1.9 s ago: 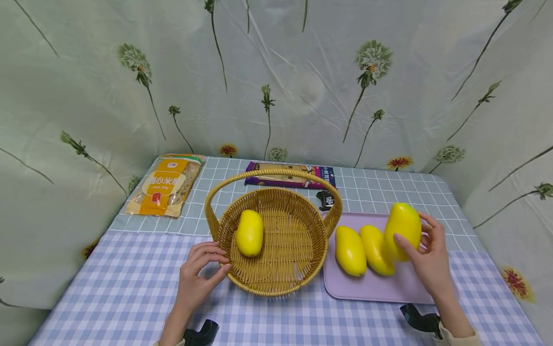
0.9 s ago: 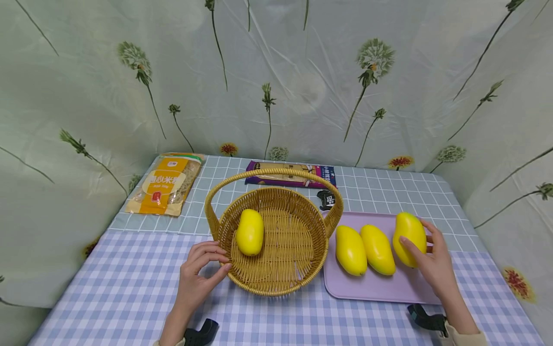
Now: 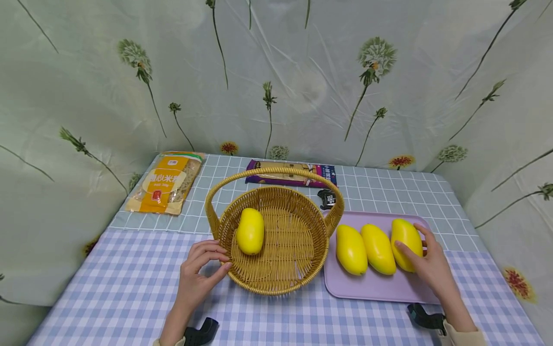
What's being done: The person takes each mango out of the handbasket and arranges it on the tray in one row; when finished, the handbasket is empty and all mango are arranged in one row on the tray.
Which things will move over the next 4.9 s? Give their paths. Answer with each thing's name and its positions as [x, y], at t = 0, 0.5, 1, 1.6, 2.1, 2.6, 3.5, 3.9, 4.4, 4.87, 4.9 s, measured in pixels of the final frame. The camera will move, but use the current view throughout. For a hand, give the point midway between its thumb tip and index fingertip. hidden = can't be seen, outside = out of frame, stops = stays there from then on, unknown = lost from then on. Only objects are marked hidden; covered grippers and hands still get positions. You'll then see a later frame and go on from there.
right hand: [408, 236] [405, 235] [404, 236] [402, 236] [407, 237] [391, 239] [310, 246] [282, 244] [258, 228] [246, 222] [246, 223]

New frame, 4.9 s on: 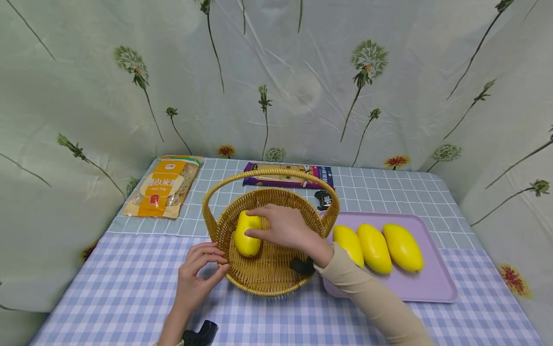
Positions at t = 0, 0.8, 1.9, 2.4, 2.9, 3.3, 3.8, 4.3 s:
yellow mango: [248, 234] [247, 234] [246, 235] [247, 235] [247, 235] [248, 237] [253, 236] [259, 232]

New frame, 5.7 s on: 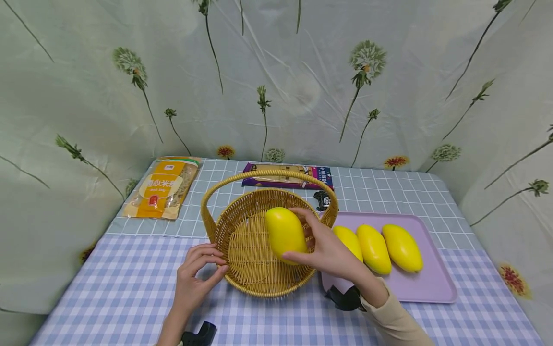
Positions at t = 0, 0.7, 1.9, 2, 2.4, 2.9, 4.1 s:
yellow mango: [286, 235] [309, 244] [383, 236] [389, 234] [409, 235] [432, 230] [433, 240]
right hand: [283, 233] [307, 244] [386, 230] [393, 228] [416, 230] [439, 229] [443, 238]

